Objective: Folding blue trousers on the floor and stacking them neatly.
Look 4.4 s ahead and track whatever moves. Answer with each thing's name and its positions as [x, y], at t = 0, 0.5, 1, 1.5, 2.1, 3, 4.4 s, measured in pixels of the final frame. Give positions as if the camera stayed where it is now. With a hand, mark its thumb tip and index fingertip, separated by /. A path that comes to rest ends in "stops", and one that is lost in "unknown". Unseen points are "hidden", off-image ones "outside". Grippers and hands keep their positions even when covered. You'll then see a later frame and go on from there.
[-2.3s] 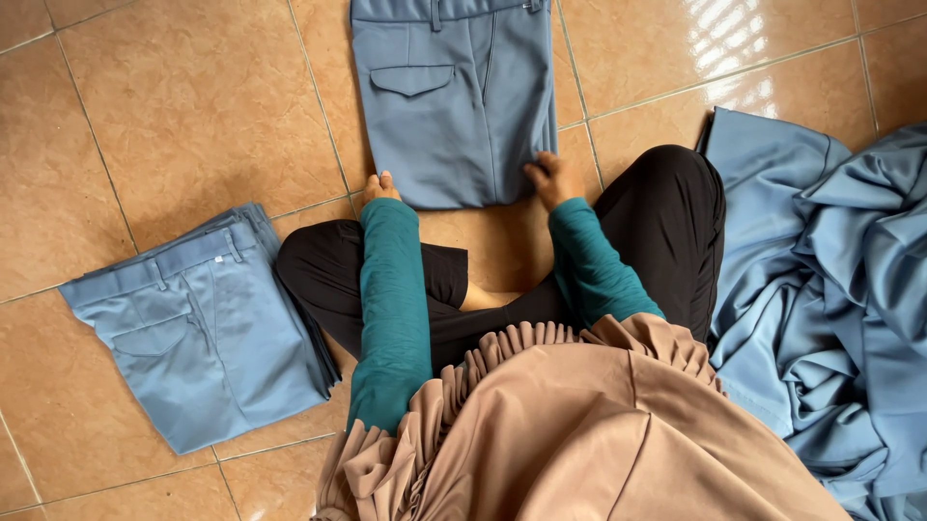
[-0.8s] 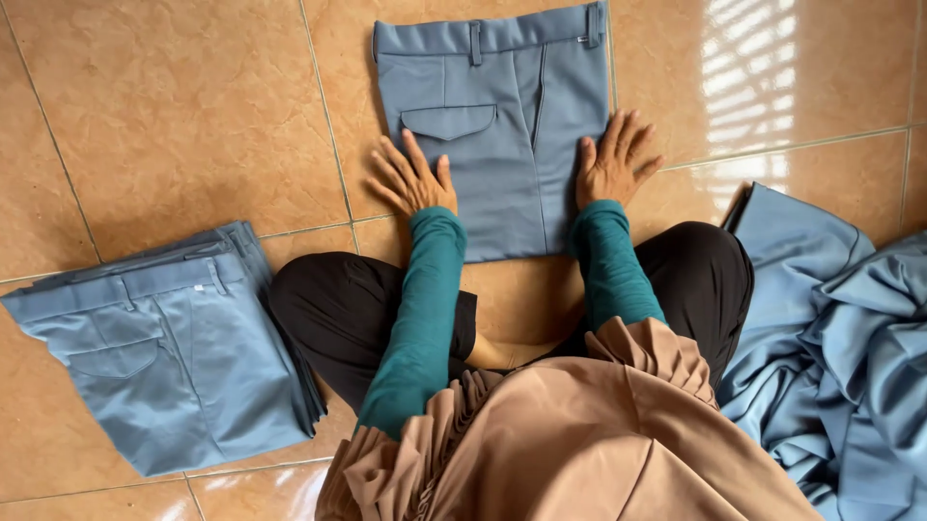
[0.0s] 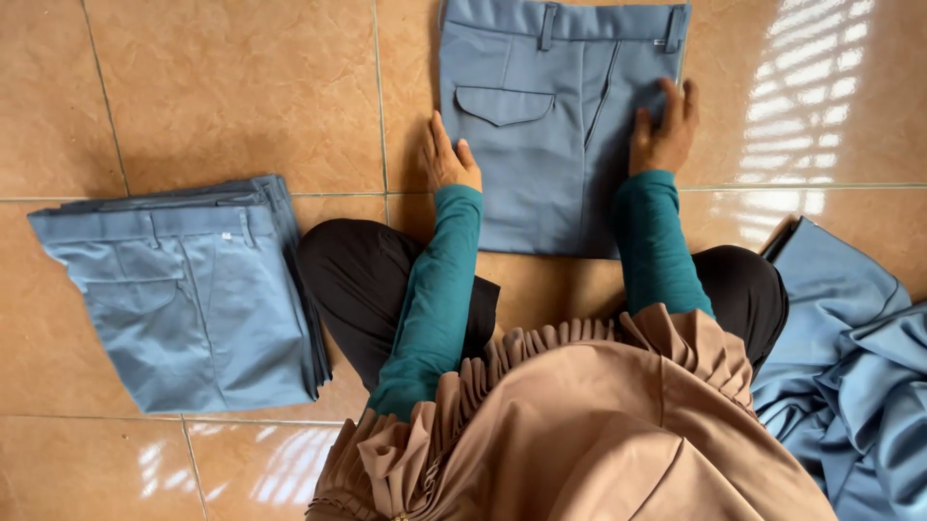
blue trousers: [558, 127] [564, 144] [573, 177] [321, 225] [193, 312] [185, 321] [185, 321]
left hand: [462, 139]/[436, 112] [494, 138]/[456, 138] [509, 159]/[493, 157] [269, 156]/[250, 154] [150, 316]/[129, 323] [247, 264]/[206, 256] [363, 191]/[337, 165]
right hand: [643, 112]/[661, 81] [621, 139]/[642, 130] [630, 180]/[654, 172] [389, 206]/[398, 173] [262, 325]/[267, 290] [258, 257]/[226, 232] [368, 190]/[367, 151]

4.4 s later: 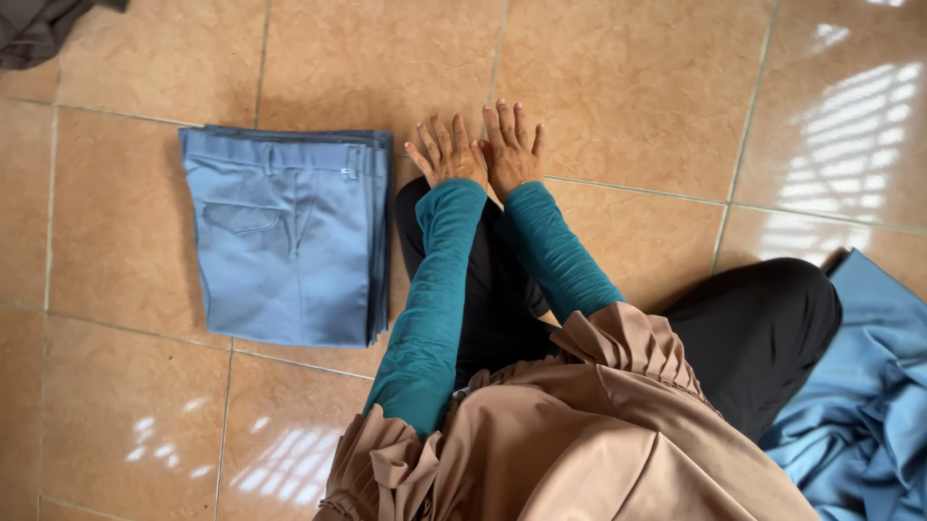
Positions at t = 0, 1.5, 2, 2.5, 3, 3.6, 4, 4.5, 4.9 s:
blue trousers: hidden outside outside outside outside [905, 270] [900, 239] [833, 230] [829, 214]
left hand: [475, 142]/[457, 116] [918, 473]/outside [898, 320]/outside [884, 382]/[926, 313] [827, 191]/[844, 175] [651, 104]/[643, 100] [721, 92]/[710, 92] [686, 102]/[619, 112] [683, 51]/[643, 49]
right hand: [479, 143]/[487, 108] outside [883, 435]/outside outside outside [843, 152]/[861, 137] [878, 139]/[874, 120] [641, 185]/[648, 179] [743, 218]/[743, 218]

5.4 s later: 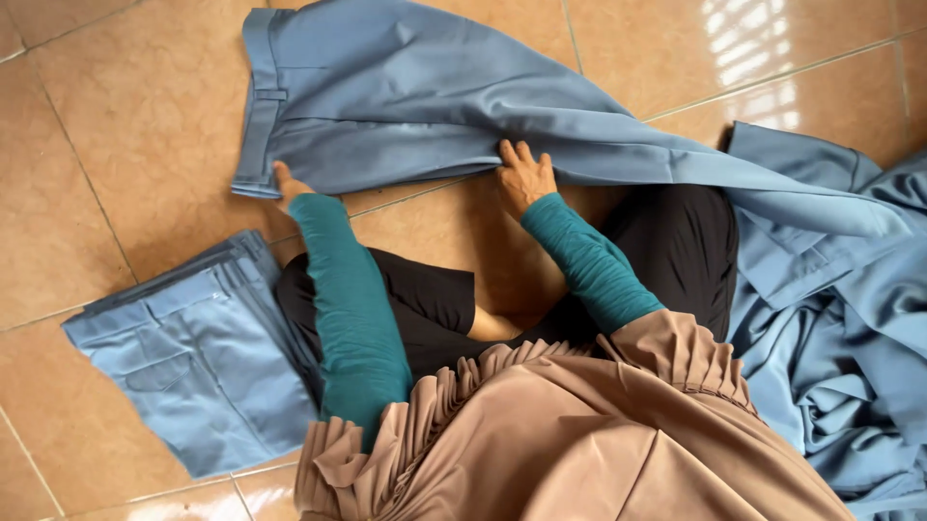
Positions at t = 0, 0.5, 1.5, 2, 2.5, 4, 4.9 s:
blue trousers: [521, 116] [515, 118] [496, 134] [472, 120] [417, 121] [365, 114] [369, 137]
left hand: [284, 160]/[291, 188] [397, 180]/[413, 190] [399, 174]/[433, 167] [380, 119]/[422, 123] [298, 123]/[341, 115] [224, 126]/[274, 114] [354, 155]/[316, 151]
right hand: [508, 184]/[507, 179] [510, 191]/[507, 157] [485, 191]/[492, 187] [548, 159]/[555, 162] [490, 195]/[517, 178] [582, 99]/[580, 106] [609, 135]/[647, 100]

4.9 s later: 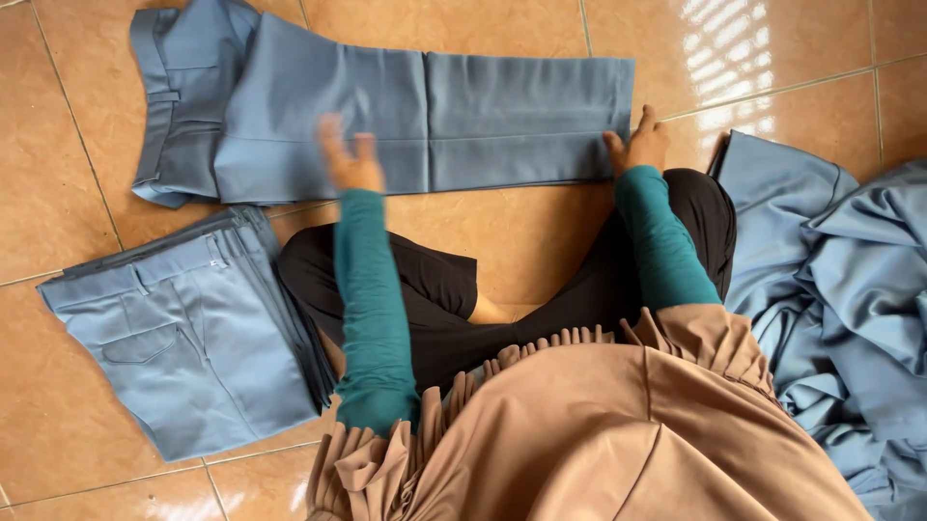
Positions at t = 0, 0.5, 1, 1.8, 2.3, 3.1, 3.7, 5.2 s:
blue trousers: [377, 119] [379, 118] [385, 115] [396, 106] [375, 105] [390, 112] [386, 110] [405, 107]
left hand: [360, 135]/[322, 128] [443, 179]/[436, 151] [443, 179]/[436, 150] [456, 181]/[443, 158] [382, 158]/[354, 156] [387, 180]/[337, 170] [455, 120]/[445, 88] [478, 123]/[455, 105]
right hand: [608, 136]/[645, 104] [590, 142]/[619, 125] [594, 146]/[619, 131] [605, 126]/[615, 97] [573, 133]/[585, 118] [604, 124]/[638, 93] [575, 104]/[592, 74] [653, 86]/[651, 66]

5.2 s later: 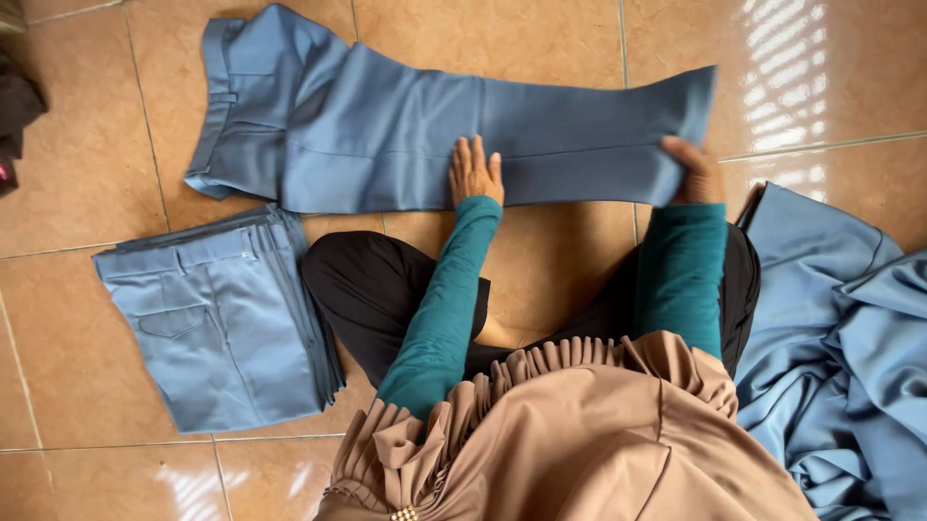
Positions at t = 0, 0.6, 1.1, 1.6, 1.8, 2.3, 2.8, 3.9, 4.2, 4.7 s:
blue trousers: [427, 137] [548, 161] [468, 147] [458, 143] [458, 143] [458, 143] [458, 143] [531, 159] [526, 135] [524, 136]
left hand: [498, 156]/[477, 137] [642, 212]/[645, 188] [436, 152]/[448, 158] [488, 158]/[481, 133] [522, 158]/[520, 126] [538, 160]/[528, 127] [492, 181]/[473, 153] [553, 232]/[572, 237] [574, 256]/[562, 245] [438, 162]/[413, 164]
right hand: [666, 144]/[668, 122] [816, 181]/[804, 145] [528, 189]/[531, 159] [553, 155]/[554, 131] [542, 156]/[550, 128] [560, 161]/[575, 130] [629, 158]/[653, 133] [581, 113]/[621, 85] [519, 177]/[535, 142] [509, 229]/[504, 188]

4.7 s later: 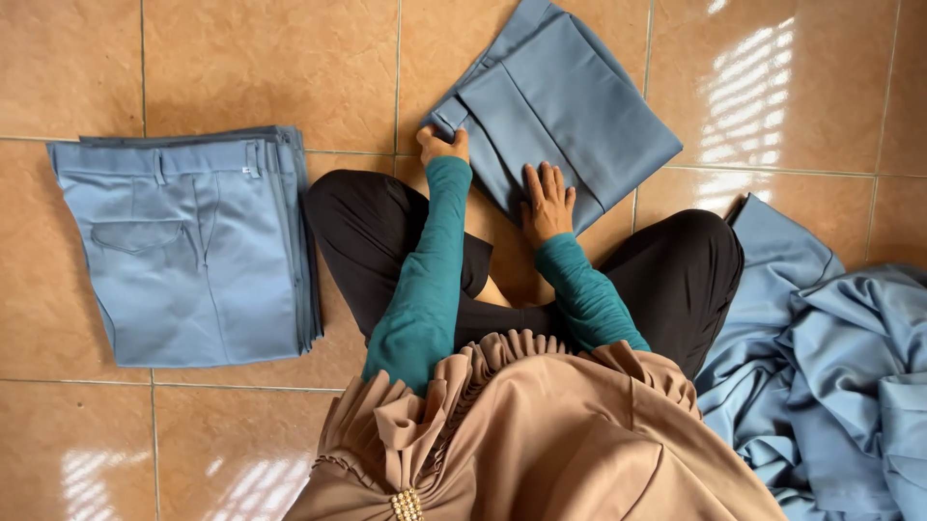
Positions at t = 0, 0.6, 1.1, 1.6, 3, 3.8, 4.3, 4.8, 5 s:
blue trousers: [553, 119] [568, 123] [566, 128] [568, 130] [574, 112] [570, 137] [558, 154] [540, 133] [546, 121]
left hand: [462, 128]/[434, 127] [458, 137]/[421, 125] [463, 139]/[444, 135] [462, 180]/[433, 143] [494, 106]/[485, 75] [496, 171]/[449, 164] [512, 183]/[486, 187] [547, 92]/[532, 85] [564, 127]/[558, 116]
right hand: [522, 207]/[527, 164] [528, 188]/[527, 140] [514, 170]/[509, 147] [541, 177]/[535, 176] [558, 122]/[574, 91] [594, 168]/[606, 141] [597, 244]/[604, 181] [552, 213]/[549, 208] [565, 203]/[573, 190]

